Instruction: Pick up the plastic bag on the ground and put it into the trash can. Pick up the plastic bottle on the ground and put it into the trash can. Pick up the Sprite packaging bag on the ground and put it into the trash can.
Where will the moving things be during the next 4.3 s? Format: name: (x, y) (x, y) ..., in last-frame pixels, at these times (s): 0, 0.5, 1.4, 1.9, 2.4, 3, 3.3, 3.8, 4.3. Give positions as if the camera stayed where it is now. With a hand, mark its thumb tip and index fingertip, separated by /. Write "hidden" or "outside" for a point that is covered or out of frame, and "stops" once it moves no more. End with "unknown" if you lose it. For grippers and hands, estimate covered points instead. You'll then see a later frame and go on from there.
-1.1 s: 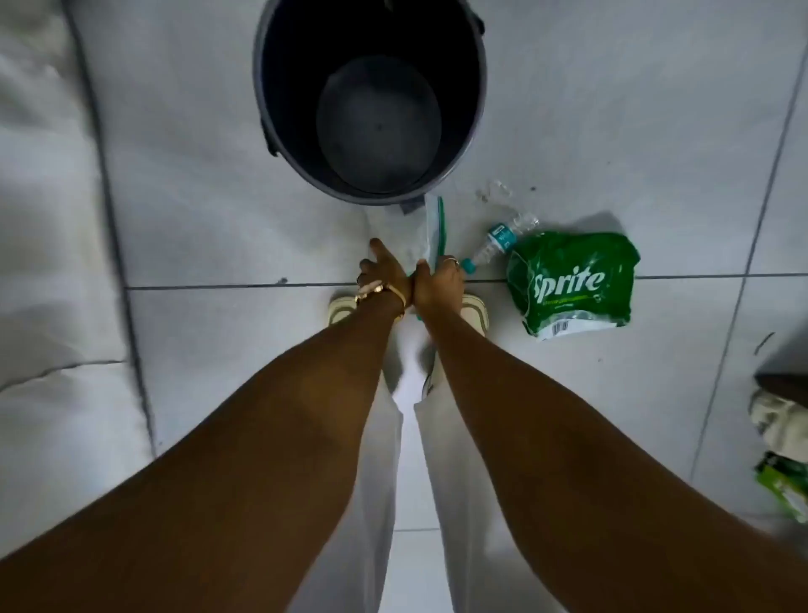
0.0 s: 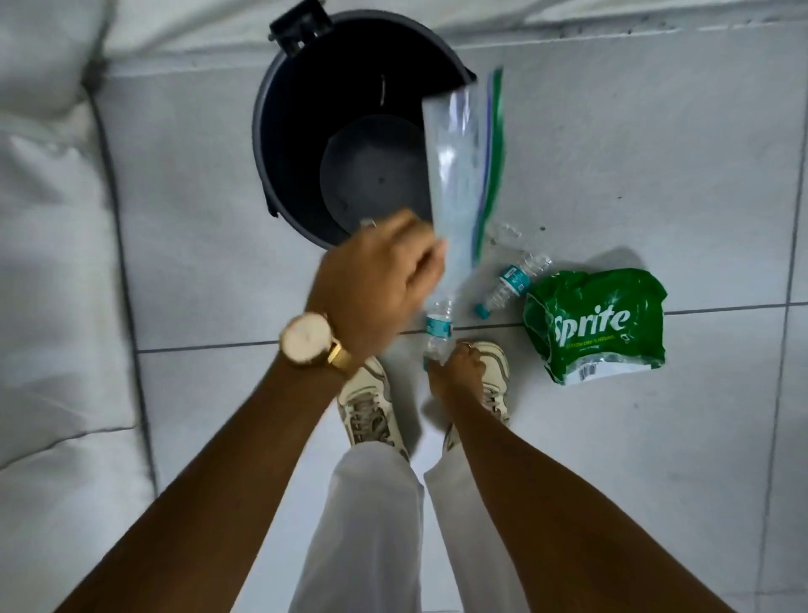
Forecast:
clear zip bag with green seal: (461, 177) (376, 176) (392, 185) (392, 185) (392, 185) hidden hidden hidden hidden
small clear bottle with teal label: (439, 329) (485, 284) (359, 158) (380, 161) (385, 148) hidden hidden hidden hidden
small clear bottle with teal label: (514, 282) (514, 282) (514, 282) (545, 315) (476, 164) (419, 172) (419, 172) hidden hidden
green Sprite packaging bag: (595, 324) (595, 324) (595, 324) (595, 324) (595, 324) (668, 370) (699, 341) (604, 32) (343, 112)
left hand: (428, 222)/(408, 246) (387, 160)/(363, 154) (376, 166)/(345, 120) (392, 172)/(370, 137) (491, 137)/(455, 128) (554, 211)/(545, 132) (623, 272)/(615, 230) (420, 150)/(401, 112) (373, 200)/(330, 145)
right hand: (433, 358)/(460, 341) (455, 288)/(476, 296) (482, 277)/(537, 253) (509, 309)/(555, 312) (431, 236)/(471, 191) (564, 369)/(566, 365) (576, 360)/(587, 346) (502, 238)/(495, 223) (404, 218)/(401, 209)

